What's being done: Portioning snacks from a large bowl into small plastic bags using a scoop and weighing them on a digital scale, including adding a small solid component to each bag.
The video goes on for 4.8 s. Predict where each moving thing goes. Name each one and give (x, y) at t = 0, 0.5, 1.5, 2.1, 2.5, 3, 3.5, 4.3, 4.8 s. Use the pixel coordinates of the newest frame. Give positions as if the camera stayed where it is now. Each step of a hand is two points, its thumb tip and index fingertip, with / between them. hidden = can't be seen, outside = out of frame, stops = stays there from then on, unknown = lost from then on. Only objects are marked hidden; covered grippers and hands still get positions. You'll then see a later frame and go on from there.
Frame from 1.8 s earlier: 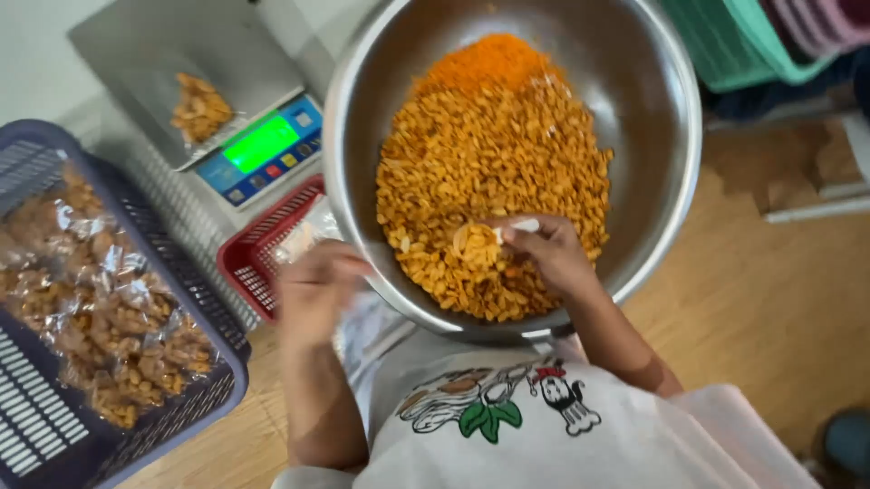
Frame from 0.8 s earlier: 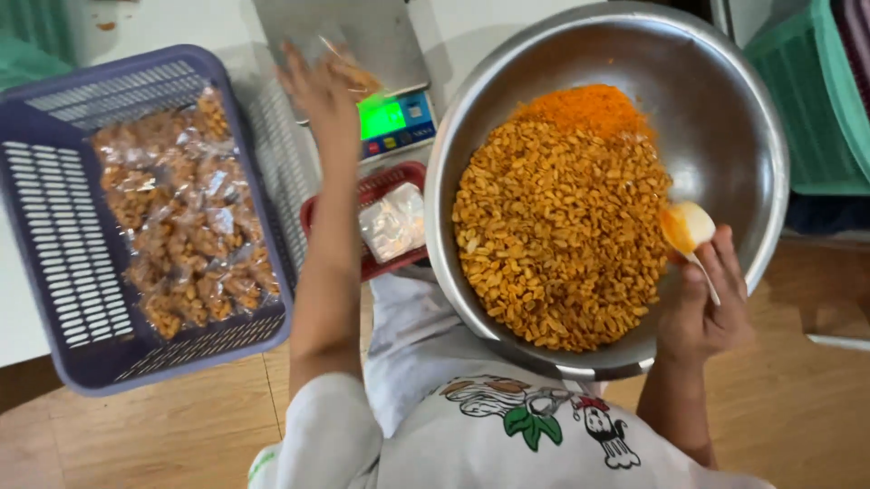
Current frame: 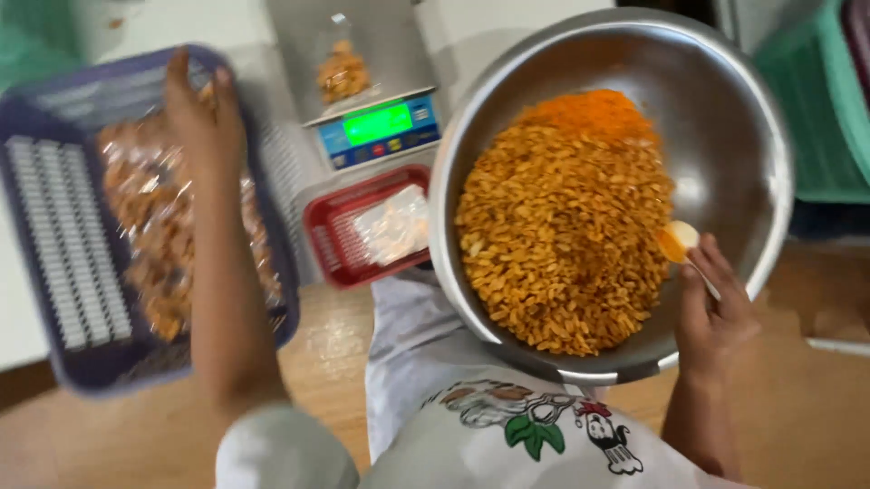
small white plastic scoop: (681, 244) (572, 290) (534, 251) (687, 240) (651, 226) (557, 219) (548, 237) (658, 251) (604, 273)
small clear snack bag: (343, 69) (343, 69) (343, 69) (343, 69) (404, 121) (551, 280) (560, 305) (360, 87) (360, 87)
small clear snack bag: hidden (387, 206) (509, 277) (316, 39) (354, 78) (354, 78) (354, 78) (124, 89) hidden
left hand: (217, 73)/(179, 52) (379, 215)/(369, 203) (519, 279)/(531, 230) (320, 35)/(305, 32) (357, 99)/(380, 73) (567, 257)/(570, 254) (553, 241)/(590, 277) (123, 73)/(122, 74) (384, 205)/(383, 196)
right hand: (691, 266)/(695, 252) (577, 298)/(572, 288) (547, 290)/(532, 283) (691, 271)/(707, 259) (656, 258)/(665, 241) (579, 231)/(575, 215) (571, 239)/(567, 225) (679, 269)/(681, 250) (663, 306)/(660, 296)

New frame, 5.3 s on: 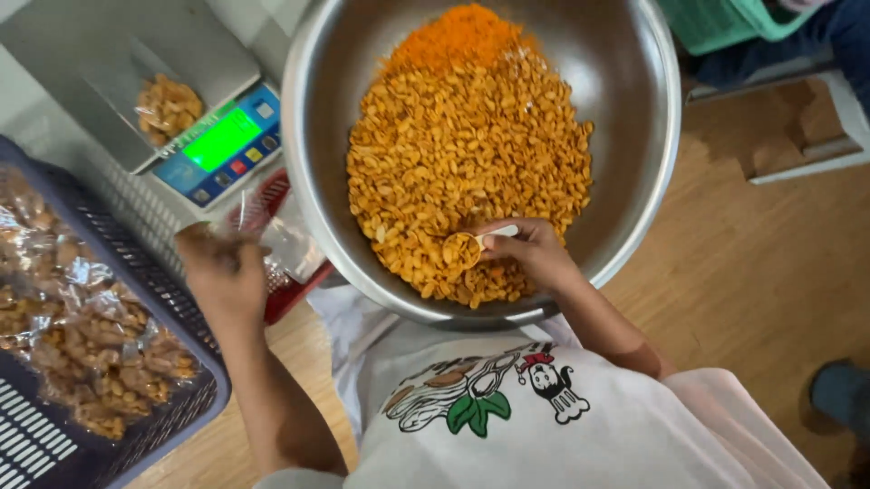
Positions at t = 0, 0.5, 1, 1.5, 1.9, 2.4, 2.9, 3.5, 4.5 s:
small white plastic scoop: (469, 247) (461, 218) (426, 208) (572, 161) (572, 155) (391, 189) (484, 240) (468, 215) (470, 196)
small clear snack bag: (247, 227) (431, 270) (423, 234) (138, 91) (156, 101) (156, 101) (156, 101) (156, 101) (17, 63)
small clear snack bag: hidden hidden hidden hidden hidden hidden (257, 223) (428, 260) (137, 109)
left hand: (244, 243)/(210, 224) (432, 271)/(433, 252) (429, 245)/(430, 205) (139, 96)/(150, 71) outside (239, 222)/(228, 217) (249, 237)/(237, 241) (432, 264)/(430, 246) (4, 65)/outside
right hand: (484, 240)/(477, 230) (486, 213)/(478, 195) (470, 240)/(445, 239) (589, 190)/(596, 170) (594, 180)/(594, 158) (420, 189)/(404, 196) (498, 237)/(490, 227) (488, 206)/(482, 192) (490, 219)/(479, 203)

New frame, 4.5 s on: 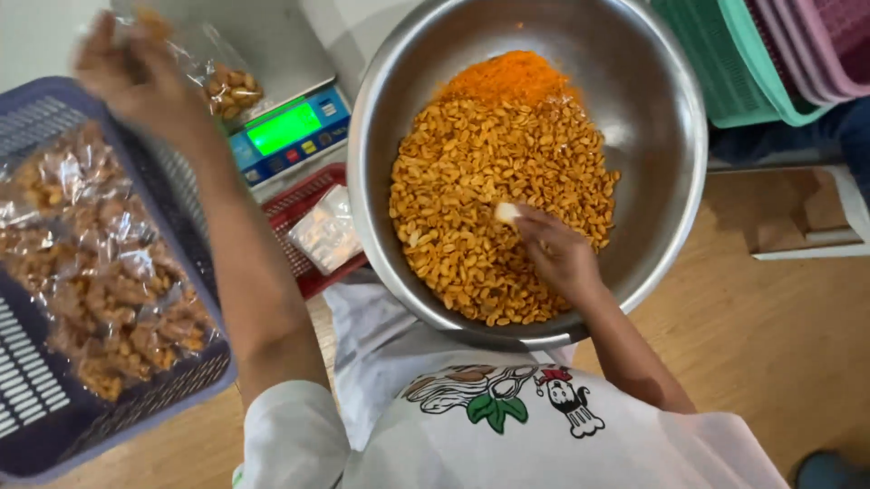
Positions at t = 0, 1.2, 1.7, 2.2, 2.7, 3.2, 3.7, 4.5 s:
small white plastic scoop: (507, 213) (486, 233) (501, 211) (545, 183) (590, 201) (479, 134) (501, 226) (498, 216)
small clear snack bag: (147, 27) (226, 80) (226, 89) (226, 89) outside hidden hidden hidden
small clear snack bag: (227, 86) (168, 49) (365, 217) (407, 184) (230, 85) stops
small clear snack bag: hidden hidden hidden hidden hidden hidden (321, 219) (452, 265)
left hand: (130, 28)/(104, 21) (172, 60)/(140, 46) (420, 238)/(401, 221) (372, 162)/(367, 135) outside (259, 206)/(242, 196) (305, 220)/(293, 224) (452, 264)/(453, 240)
right hand: (522, 238)/(515, 221) (506, 243)/(494, 230) (524, 218)/(513, 205) (561, 212)/(565, 192) (602, 218)/(606, 204) (507, 142)/(495, 120) (514, 241)/(500, 233) (522, 216)/(515, 197)

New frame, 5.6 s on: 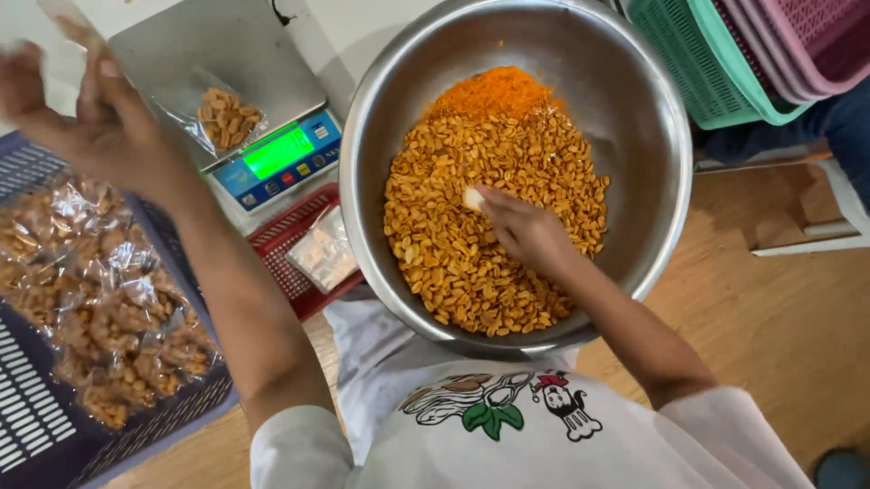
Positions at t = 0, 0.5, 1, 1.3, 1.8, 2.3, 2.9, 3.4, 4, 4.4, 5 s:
small white plastic scoop: (473, 198) (444, 218) (472, 223) (472, 215) (487, 200) (463, 204) (576, 178) (468, 156) (495, 251) (476, 237) (448, 224)
small clear snack bag: (78, 30) (433, 259) (187, 83) (235, 127) (235, 127) (235, 127) (105, 95) hidden hidden hidden hidden
small clear snack bag: (222, 117) (222, 117) (222, 117) (194, 83) (140, 105) (447, 244) (231, 113) stops
small clear snack bag: hidden hidden hidden hidden hidden hidden hidden hidden (314, 233) (403, 257) (436, 250)
left hand: (95, 62)/(22, 60) (441, 290)/(434, 234) (181, 82)/(154, 90) (151, 67)/(83, 68) (104, 119)/(113, 111) (478, 260)/(472, 229) (77, 85)/(54, 87) outside (298, 238)/(289, 236) (391, 256)/(398, 254) (447, 257)/(443, 210)
right hand: (494, 219)/(478, 206) (488, 238)/(469, 224) (493, 236)/(482, 219) (493, 227)/(482, 208) (513, 210)/(504, 193) (499, 228)/(483, 222) (601, 201)/(602, 181) (507, 180)/(500, 155) (506, 257)/(495, 250) (494, 229)/(488, 219) (491, 259)/(469, 248)

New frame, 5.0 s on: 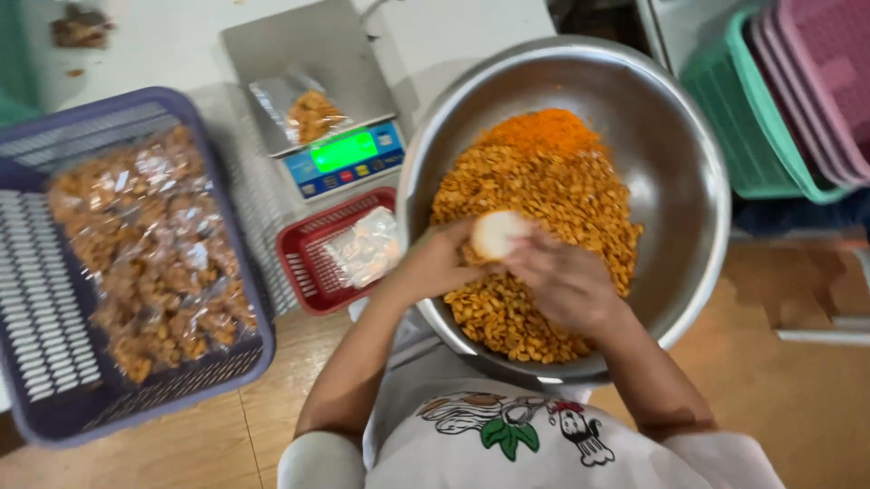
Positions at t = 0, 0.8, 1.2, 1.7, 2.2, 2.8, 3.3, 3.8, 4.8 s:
small white plastic scoop: (499, 236) (626, 209) (503, 202) (518, 253) (516, 254) (492, 238) (552, 221) (518, 250) (563, 212)
small clear snack bag: (309, 113) (111, 110) hidden hidden hidden hidden hidden hidden hidden
small clear snack bag: (478, 261) (300, 105) (300, 105) (300, 105) (300, 105) (300, 105) (301, 106) (388, 210) (293, 106)
small clear snack bag: hidden hidden hidden (366, 229) (463, 270) (478, 262) (260, 74) (308, 108) (127, 121)
left hand: (488, 269)/(491, 226) (87, 110)/(51, 103) (78, 183)/(46, 168) (359, 234)/(346, 223) (439, 268)/(443, 269) (496, 273)/(498, 225) (257, 72)/(245, 77) (381, 197)/(398, 185) (121, 110)/(115, 105)
right hand: (534, 275)/(516, 261) (636, 236)/(647, 218) (521, 220)/(509, 203) (535, 262)/(520, 255) (534, 253)/(531, 244) (526, 269)/(511, 265) (567, 252)/(558, 243) (542, 254)/(531, 239) (575, 228)/(576, 214)

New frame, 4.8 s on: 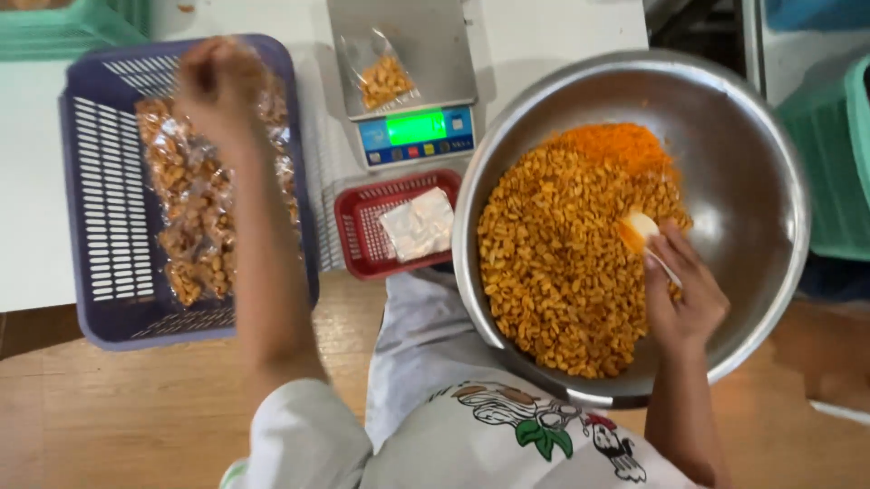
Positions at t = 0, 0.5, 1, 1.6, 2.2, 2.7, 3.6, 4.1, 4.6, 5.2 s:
small white plastic scoop: (640, 235) (525, 214) (565, 291) (595, 259) (655, 215) (679, 245) (582, 237) (576, 250) (557, 259) (596, 242)
small clear snack bag: (382, 77) (382, 77) (382, 77) (382, 77) (382, 77) (360, 19) (584, 289) (584, 307) (571, 321) (399, 91)
small clear snack bag: hidden hidden (428, 197) (545, 282) (567, 243) (392, 87) (392, 87) (392, 87) (392, 87) (337, 20)
left hand: (232, 57)/(230, 50) (390, 199)/(385, 183) (412, 211)/(400, 198) (544, 282)/(555, 275) (559, 216)/(568, 204) (346, 18)/outside (592, 280)/(597, 272) (594, 298)/(593, 278) (570, 269)/(588, 290) (333, 23)/(307, 10)
right hand: (649, 253)/(653, 239) (545, 234)/(531, 227) (582, 286)/(576, 278) (621, 276)/(618, 257) (650, 254)/(653, 247) (682, 272)/(696, 261) (599, 252)/(596, 238) (592, 262)/(589, 247) (583, 265)/(577, 251) (616, 261)/(616, 240)

